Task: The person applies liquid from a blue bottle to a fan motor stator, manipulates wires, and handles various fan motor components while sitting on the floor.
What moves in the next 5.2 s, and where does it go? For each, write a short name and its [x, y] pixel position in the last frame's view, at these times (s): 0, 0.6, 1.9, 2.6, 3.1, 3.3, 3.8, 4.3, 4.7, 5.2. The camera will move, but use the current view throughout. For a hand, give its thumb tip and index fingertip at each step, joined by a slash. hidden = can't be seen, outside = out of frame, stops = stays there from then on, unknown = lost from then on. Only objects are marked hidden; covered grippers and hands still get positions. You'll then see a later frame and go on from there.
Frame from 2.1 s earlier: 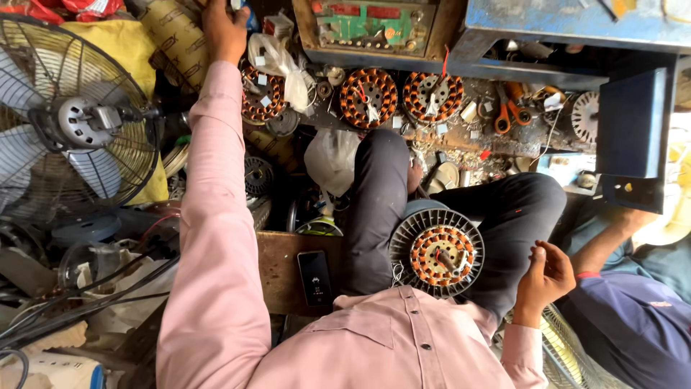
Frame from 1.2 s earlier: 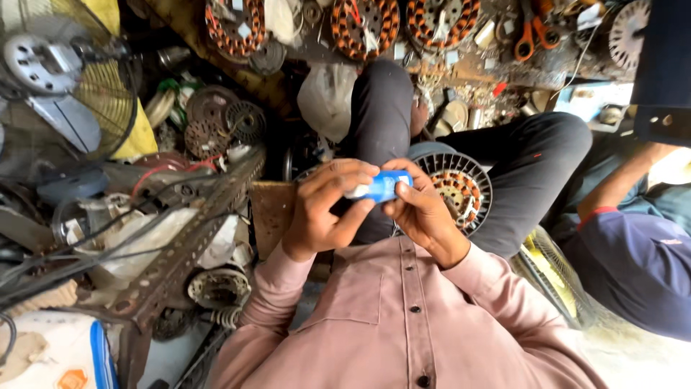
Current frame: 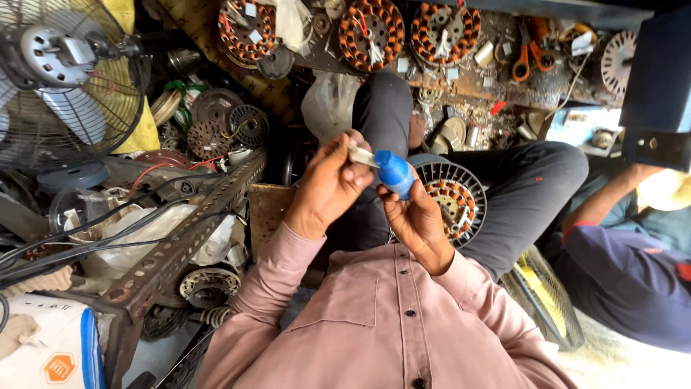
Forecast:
blue plastic bottle: [395, 175] [438, 169] [459, 181] [501, 218] [523, 214] [523, 215] [515, 212] [507, 210] [516, 205] [515, 205]
fan motor stator with copper coils and shaft: [449, 210] [449, 210] [449, 210] [449, 210] [451, 187] stops
small white plastic piece: [362, 157] [312, 6] hidden hidden hidden hidden hidden hidden hidden hidden
left hand: [342, 133]/[352, 145] outside [438, 196]/[440, 192] [462, 199]/[464, 191] [450, 234]/[449, 163] [451, 225]/[465, 166] [443, 229]/[450, 165] [441, 220]/[440, 169] stops
right hand: [421, 182]/[400, 164] [462, 172]/[429, 161] [486, 183]/[454, 170] [533, 216]/[499, 197] [549, 223]/[536, 203] [548, 220]/[537, 201] [533, 218]/[540, 197] [512, 219]/[547, 196] [523, 211]/[554, 191] [521, 214]/[557, 193]

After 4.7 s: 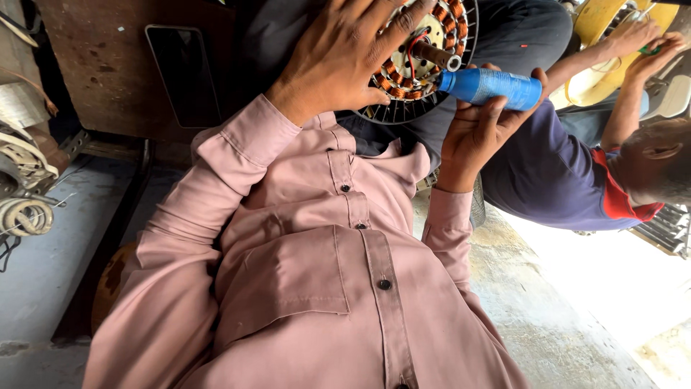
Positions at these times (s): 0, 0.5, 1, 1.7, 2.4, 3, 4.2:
blue plastic bottle: [491, 88] [494, 89] [501, 88] [497, 89] [483, 110] [496, 104] [500, 99]
right hand: [503, 100]/[544, 76] [504, 105]/[552, 79] [508, 101]/[558, 77] [507, 102]/[558, 79] [484, 127]/[537, 116] [496, 120]/[554, 108] [500, 114]/[564, 99]

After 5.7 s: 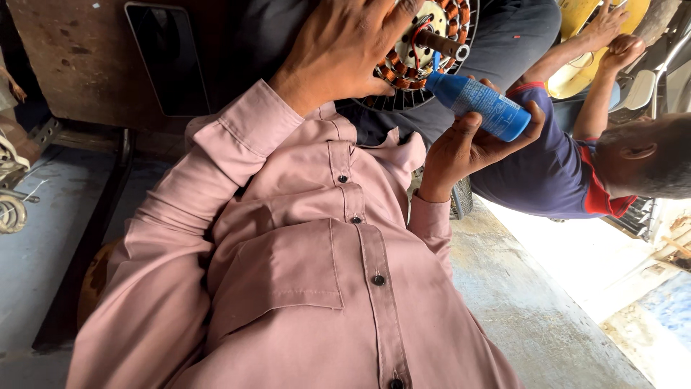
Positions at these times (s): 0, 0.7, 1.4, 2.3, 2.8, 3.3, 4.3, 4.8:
blue plastic bottle: [479, 105] [468, 110] [471, 109] [488, 95] [479, 109] [490, 98] [483, 89] [498, 79]
fan motor stator with copper coils and shaft: [421, 37] [415, 37] [412, 36] [419, 37] [422, 34] [424, 17] [422, 28] [423, 25]
left hand: [388, 88]/outside [386, 90]/outside [384, 91]/outside [380, 85]/outside [414, 68]/[423, 9] [456, 66]/[459, 34] [451, 68]/[464, 35] [444, 69]/[457, 35]
right hand: [474, 119]/[534, 107] [460, 131]/[523, 116] [465, 130]/[532, 120] [490, 119]/[542, 103] [480, 127]/[532, 114] [489, 116]/[538, 101] [478, 102]/[537, 87] [494, 91]/[552, 75]

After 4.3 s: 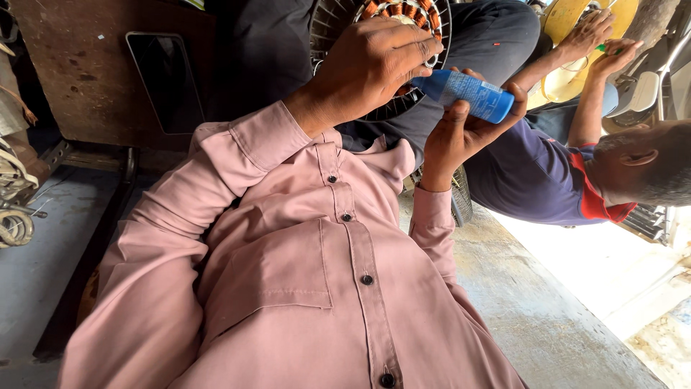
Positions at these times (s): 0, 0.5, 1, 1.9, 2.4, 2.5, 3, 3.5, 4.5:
blue plastic bottle: [465, 94] [479, 84] [482, 79] [469, 83] [479, 70] [473, 73] [480, 74] [485, 72] [496, 55]
fan motor stator with copper coils and shaft: [399, 39] [399, 36] [399, 34] [404, 37] [395, 42] [395, 43] [397, 43] [395, 48] [402, 55]
left hand: [431, 75]/[440, 44] [423, 76]/[432, 43] [428, 70]/[426, 42] [430, 69]/[439, 45] [386, 110]/outside [386, 105]/outside [365, 85]/outside [347, 85]/outside [380, 112]/outside
right hand: [461, 106]/[518, 89] [475, 95]/[532, 77] [473, 92]/[529, 71] [465, 95]/[518, 71] [475, 81]/[529, 59] [473, 83]/[527, 60] [480, 83]/[528, 61] [480, 84]/[528, 60] [497, 62]/[549, 41]

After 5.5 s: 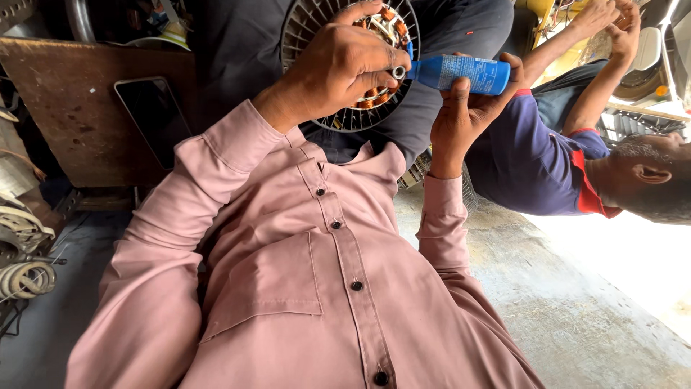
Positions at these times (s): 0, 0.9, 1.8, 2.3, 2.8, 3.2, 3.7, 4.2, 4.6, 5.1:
blue plastic bottle: [461, 73] [463, 83] [452, 101] [447, 104] [448, 107] [445, 109] [444, 111] [445, 112] [446, 111] [443, 107]
fan motor stator with copper coils and shaft: [370, 58] [371, 65] [369, 68] [367, 69] [368, 69] [365, 68] [368, 69] [368, 68] [366, 69] [359, 68]
left hand: [397, 83]/[403, 71] [402, 96]/[405, 77] [398, 104]/[403, 81] [396, 108]/[397, 85] [399, 111]/[399, 80] [390, 110]/[400, 84] [392, 108]/[396, 87] [396, 112]/[397, 81] [396, 115]/[390, 81] [373, 70]/[382, 59]
right hand: [463, 81]/[507, 58] [466, 91]/[511, 72] [455, 111]/[498, 96] [450, 117]/[494, 103] [450, 121]/[495, 107] [446, 122]/[492, 109] [447, 125]/[491, 110] [445, 124]/[490, 110] [449, 123]/[491, 108] [443, 121]/[494, 106]

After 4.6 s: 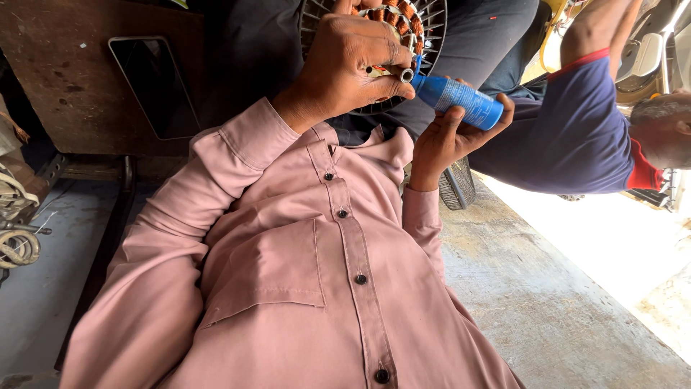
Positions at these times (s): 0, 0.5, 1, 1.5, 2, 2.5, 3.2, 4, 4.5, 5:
blue plastic bottle: [459, 100] [457, 96] [469, 82] [452, 100] [449, 106] [465, 75] [446, 99] [470, 40] [497, 63] [518, 67]
fan motor stator with copper coils and shaft: [381, 51] [376, 49] [375, 50] [378, 48] [378, 50] [375, 47] [377, 38] [377, 38] [366, 25] [389, 34]
left hand: [410, 103]/[407, 65] [393, 53]/[401, 41] [396, 59]/[406, 41] [399, 90]/[414, 66] [401, 94]/[415, 66] [383, 65]/[382, 37] [323, 41]/[318, 25] [356, 145]/[354, 130] [326, 14]/outside [362, 11]/[363, 13]
right hand: [462, 114]/[506, 100] [456, 111]/[510, 99] [473, 96]/[523, 81] [453, 115]/[503, 101] [453, 119]/[495, 103] [474, 85]/[515, 71] [448, 114]/[493, 93] [504, 52]/[475, 28] [524, 74]/[503, 53] [555, 76]/[529, 46]

